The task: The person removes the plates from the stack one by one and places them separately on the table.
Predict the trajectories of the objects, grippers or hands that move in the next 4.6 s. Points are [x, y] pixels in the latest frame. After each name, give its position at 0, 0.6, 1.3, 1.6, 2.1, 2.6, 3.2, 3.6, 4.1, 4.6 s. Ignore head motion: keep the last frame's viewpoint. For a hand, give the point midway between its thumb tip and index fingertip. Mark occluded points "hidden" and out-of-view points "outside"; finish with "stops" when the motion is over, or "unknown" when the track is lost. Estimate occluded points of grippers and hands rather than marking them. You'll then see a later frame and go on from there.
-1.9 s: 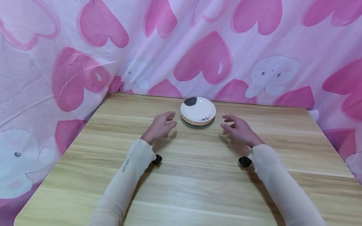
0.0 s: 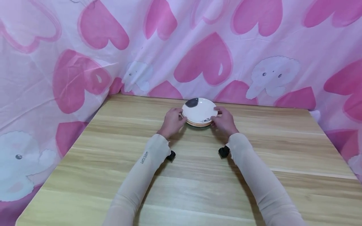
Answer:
white plate with black patch: [200, 110] [201, 110] [206, 113] [208, 112] [209, 111] [214, 113] [217, 113] [218, 114] [219, 114] [222, 114]
right hand: [214, 113] [217, 112] [221, 112] [223, 112] [226, 110] [231, 110] [234, 111] [235, 112] [236, 112] [240, 112]

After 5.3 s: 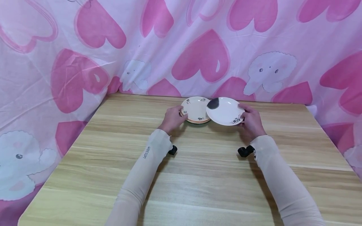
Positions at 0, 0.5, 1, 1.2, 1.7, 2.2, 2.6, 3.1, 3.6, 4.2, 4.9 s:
white plate with black patch: [225, 111] [229, 112] [234, 113] stops
right hand: [243, 109] [246, 110] [251, 113] [253, 115] [253, 117] [251, 117] [251, 116] [253, 116] [254, 115] [257, 112] [229, 108]

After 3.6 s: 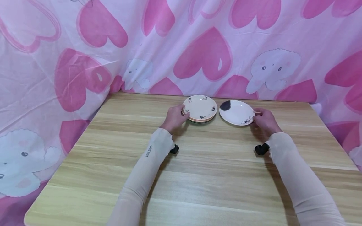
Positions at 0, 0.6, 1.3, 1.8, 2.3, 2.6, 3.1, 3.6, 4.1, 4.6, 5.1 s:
cream floral plate: [200, 107] [201, 107] [203, 108] [204, 109] [205, 108] [206, 108] [208, 108] [210, 110] [211, 113] [212, 115] [214, 117]
right hand: [256, 114] [259, 111] [231, 107] [220, 106] [220, 106] [221, 107] [223, 107] [225, 109] [226, 111] [227, 112] [229, 114]

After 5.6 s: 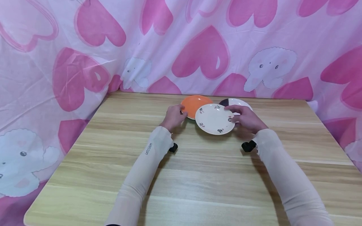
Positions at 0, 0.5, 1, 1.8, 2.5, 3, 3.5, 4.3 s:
cream floral plate: [215, 119] [217, 122] [221, 126] [226, 129] [231, 133] [236, 136] [239, 139] [242, 140]
right hand: [230, 115] [231, 117] [234, 119] [240, 123] [245, 127] [249, 130] [253, 132] [255, 134]

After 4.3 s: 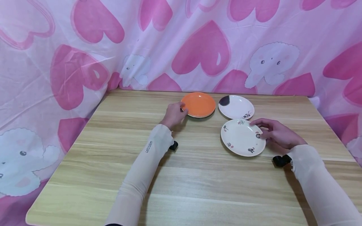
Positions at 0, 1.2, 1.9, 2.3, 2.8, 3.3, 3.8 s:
right hand: [257, 131] [257, 131] [256, 133] [256, 133] [256, 133] [259, 125] [245, 110]

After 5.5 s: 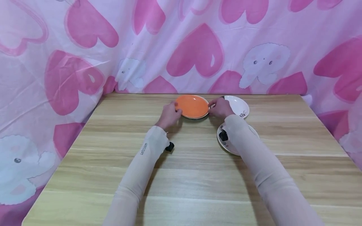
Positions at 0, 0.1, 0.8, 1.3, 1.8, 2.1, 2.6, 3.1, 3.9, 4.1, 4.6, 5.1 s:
orange plate: [192, 106] [191, 106] [189, 107] [188, 106] [184, 107] [179, 107] [175, 106] [171, 107] [164, 106] [163, 106] [159, 107] [159, 108]
left hand: [179, 106] [178, 106] [176, 107] [175, 108] [170, 108] [164, 109] [161, 108] [156, 109] [149, 110] [148, 110] stops

